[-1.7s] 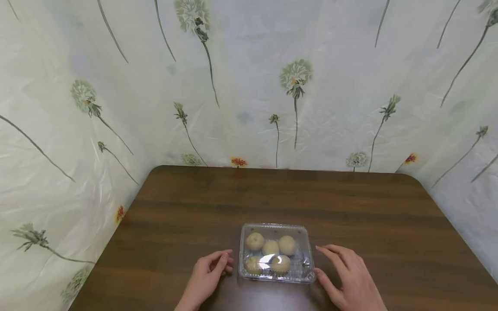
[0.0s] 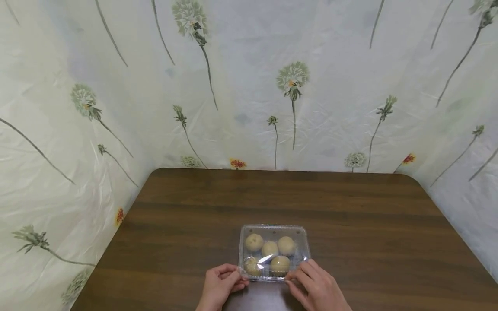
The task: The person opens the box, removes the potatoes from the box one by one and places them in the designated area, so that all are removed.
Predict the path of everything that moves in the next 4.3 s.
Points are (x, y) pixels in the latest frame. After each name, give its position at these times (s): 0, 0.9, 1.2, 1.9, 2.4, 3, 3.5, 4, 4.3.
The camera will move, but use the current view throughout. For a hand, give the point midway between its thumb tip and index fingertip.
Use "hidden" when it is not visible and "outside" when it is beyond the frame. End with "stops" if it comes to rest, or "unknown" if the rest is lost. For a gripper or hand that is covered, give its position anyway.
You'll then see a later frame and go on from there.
clear plastic clamshell box: (274, 253) (274, 242) stops
left hand: (253, 267) (254, 264) (254, 263) (253, 261) (252, 254) stops
right hand: (296, 275) (316, 262) (310, 265) (300, 265) (293, 261) (288, 262) (288, 263) (286, 268) (286, 267)

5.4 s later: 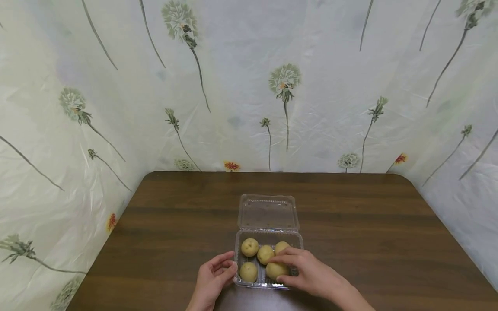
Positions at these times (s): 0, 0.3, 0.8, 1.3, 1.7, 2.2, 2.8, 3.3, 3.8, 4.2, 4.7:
small yellow potato: (276, 271) (276, 270) (279, 269) (281, 267) (286, 266) (294, 260) (300, 252) (307, 247) (312, 243) (315, 239) (316, 237)
right hand: (281, 265) (281, 265) (287, 262) (292, 259) (297, 256) (305, 251) (312, 243) (318, 238) (322, 234) (326, 231) (326, 230)

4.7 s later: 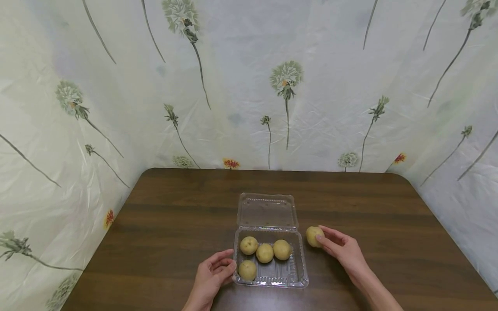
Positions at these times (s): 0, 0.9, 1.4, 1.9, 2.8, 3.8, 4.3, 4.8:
right hand: (325, 229) (325, 221) (327, 219) (329, 219) (337, 225) (332, 235) (328, 237) (322, 238)

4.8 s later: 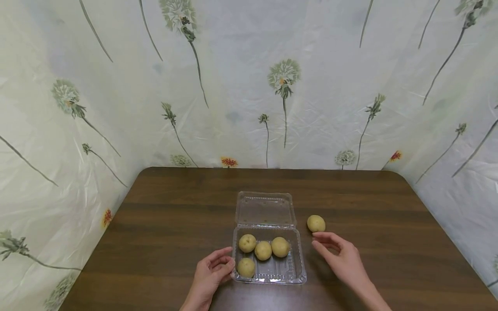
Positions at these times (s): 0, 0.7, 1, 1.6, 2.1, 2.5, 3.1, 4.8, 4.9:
right hand: (320, 235) (308, 238) (300, 241) (292, 245) (289, 248) stops

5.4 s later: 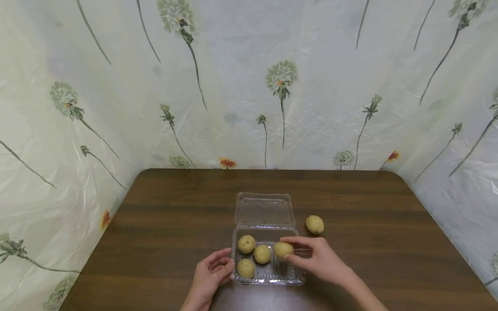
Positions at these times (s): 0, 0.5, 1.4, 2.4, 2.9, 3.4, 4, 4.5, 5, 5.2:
small yellow potato: (284, 251) (289, 249) (298, 246) (308, 247) (312, 246) (319, 244) (325, 241) (328, 239) (332, 236) (333, 235)
right hand: (292, 245) (299, 243) (308, 242) (318, 241) (323, 240) (329, 237) (334, 234) (339, 233) (342, 231) (343, 230)

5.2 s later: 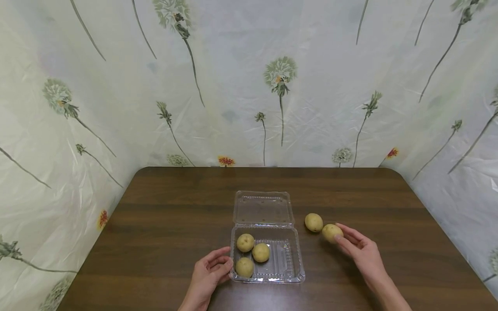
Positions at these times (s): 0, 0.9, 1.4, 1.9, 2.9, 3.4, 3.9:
right hand: (342, 228) (343, 224) (342, 220) (341, 218) (344, 220) stops

